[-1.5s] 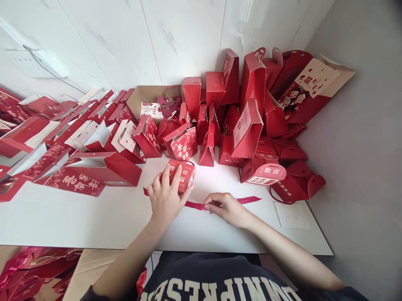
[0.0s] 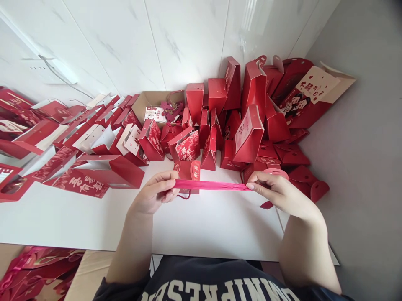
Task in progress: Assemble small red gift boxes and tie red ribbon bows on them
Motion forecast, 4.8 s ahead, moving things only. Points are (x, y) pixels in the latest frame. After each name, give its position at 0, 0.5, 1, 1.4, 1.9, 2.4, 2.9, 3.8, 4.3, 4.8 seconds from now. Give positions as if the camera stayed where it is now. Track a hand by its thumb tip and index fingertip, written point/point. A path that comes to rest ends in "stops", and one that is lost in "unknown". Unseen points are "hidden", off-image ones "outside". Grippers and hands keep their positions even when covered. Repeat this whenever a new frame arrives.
red satin ribbon: (210, 186) (199, 186) (212, 207) (217, 205) (213, 203) stops
left hand: (176, 181)/(169, 191) (152, 173)/(151, 180) (193, 179)/(191, 187) (174, 170)/(174, 173) (175, 170)/(176, 172) (174, 170)/(175, 170) (178, 171)/(178, 167) (193, 178)/(190, 168) (194, 178)/(192, 169) (193, 177)/(191, 164)
right hand: (249, 185)/(252, 192) (247, 195)/(244, 196) (202, 179)/(205, 190) (202, 168)/(211, 176) (201, 169)/(211, 176) (201, 168)/(210, 175) (199, 169)/(208, 176) (202, 169)/(210, 175) (203, 170)/(211, 176) (198, 169)/(206, 175)

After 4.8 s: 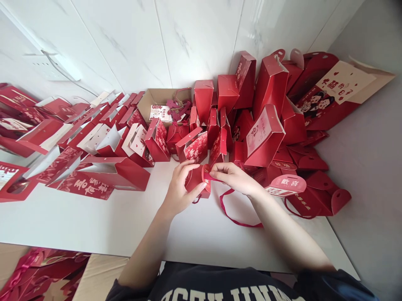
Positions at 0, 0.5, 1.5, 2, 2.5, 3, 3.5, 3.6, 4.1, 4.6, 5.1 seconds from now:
small red gift box with cord handle: (198, 181) (200, 183) (201, 185) (198, 186) (197, 186) (198, 188) (203, 186) (203, 187) (204, 188) (206, 189) (207, 188)
red satin ribbon: (225, 212) (224, 211) (220, 210) (215, 208) (214, 209) (215, 207) (223, 202) (214, 182) (205, 181) (206, 182) (202, 182)
left hand: (203, 182)/(201, 167) (194, 174)/(199, 174) (196, 172)/(199, 176) (186, 180)/(186, 174) (178, 180)/(182, 184) (179, 179)/(183, 186) (176, 178)/(177, 187) (168, 179)/(169, 188) (162, 182)/(163, 177) (196, 183)/(189, 191) (193, 182)/(188, 190)
right hand: (210, 173)/(218, 180) (205, 174)/(214, 180) (204, 169)/(200, 168) (196, 172)/(200, 179) (193, 177)/(198, 183) (188, 177)/(193, 184) (205, 184)/(200, 171) (209, 192)/(206, 168) (223, 182)/(218, 174) (222, 183)/(228, 191) (216, 182)/(226, 187)

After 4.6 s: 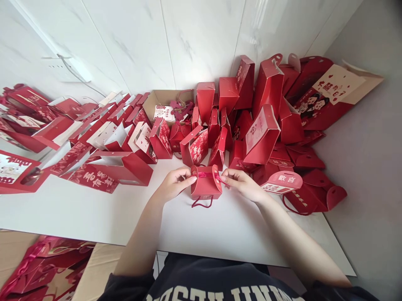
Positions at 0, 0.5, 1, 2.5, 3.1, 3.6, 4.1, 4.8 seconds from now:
small red gift box with cord handle: (206, 183) (207, 182) (207, 182) (205, 184) (206, 189) stops
red satin ribbon: (206, 176) (203, 176) (205, 177) (205, 173) (203, 175) (206, 167) (220, 161) (218, 150)
left hand: (196, 176)/(190, 184) (193, 175)/(189, 183) (198, 175)/(192, 181) (201, 173)/(205, 172) (205, 190)/(205, 184) (209, 189)/(208, 185) (212, 190)/(210, 187) (215, 191)/(212, 187)
right hand: (221, 177)/(227, 185) (215, 176)/(224, 182) (211, 181)/(226, 179) (205, 175)/(206, 176) (203, 176)/(204, 178) (209, 172)/(210, 175) (224, 153)/(227, 153) (221, 123)/(219, 130)

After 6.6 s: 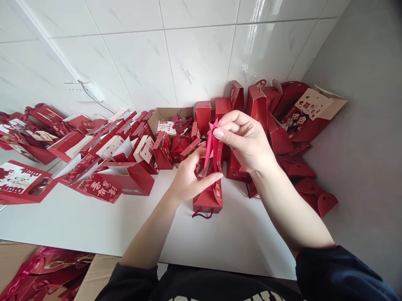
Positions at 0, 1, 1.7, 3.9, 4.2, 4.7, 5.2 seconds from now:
red satin ribbon: (211, 149) (218, 161) (215, 160) (196, 182) (200, 182) (204, 184) (204, 183)
left hand: (221, 174)/(217, 157) (207, 189)/(215, 188) (211, 193)/(217, 191) (212, 189)/(204, 186) (214, 189)/(211, 190) (215, 191)/(212, 187) (216, 192)/(213, 183)
right hand: (215, 132)/(221, 129) (227, 135)/(233, 132) (217, 136)/(223, 135) (212, 182)/(212, 185) (216, 178)/(215, 181) (211, 176)/(211, 180) (212, 175)/(213, 179)

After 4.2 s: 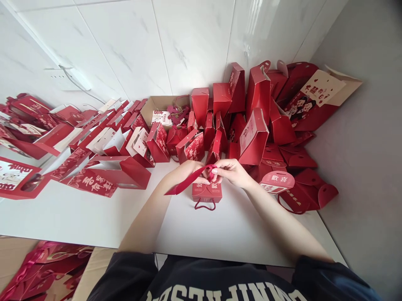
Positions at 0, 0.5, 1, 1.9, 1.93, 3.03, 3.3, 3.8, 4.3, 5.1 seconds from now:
red satin ribbon: (196, 176) (200, 178) (200, 177) (200, 179) (200, 179) (206, 180) (205, 179) (203, 182) (190, 223) (217, 181)
right hand: (212, 172)/(211, 175) (207, 170)/(207, 174) (208, 169)/(209, 173) (208, 170)/(209, 173) (209, 170)/(209, 172) (214, 173)/(208, 173) (209, 169)/(202, 170) (196, 170)/(193, 174) (185, 234)/(171, 241) (234, 163)/(234, 160)

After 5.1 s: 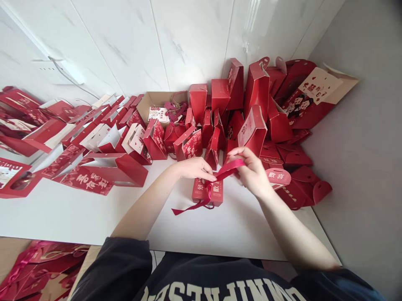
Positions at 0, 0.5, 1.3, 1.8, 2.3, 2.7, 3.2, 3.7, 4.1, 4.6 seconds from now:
red satin ribbon: (215, 179) (208, 192) (204, 185) (203, 175) (201, 176) (206, 182) (207, 183) (205, 187) (206, 188) (205, 191)
right hand: (232, 161)/(232, 157) (224, 190)/(212, 181) (215, 184)/(212, 185) (211, 165)/(208, 168) (208, 166)/(207, 169) (223, 182)/(212, 176) (221, 179)/(216, 180) (215, 195)/(216, 198) (216, 196)/(216, 199) (219, 199)/(214, 198)

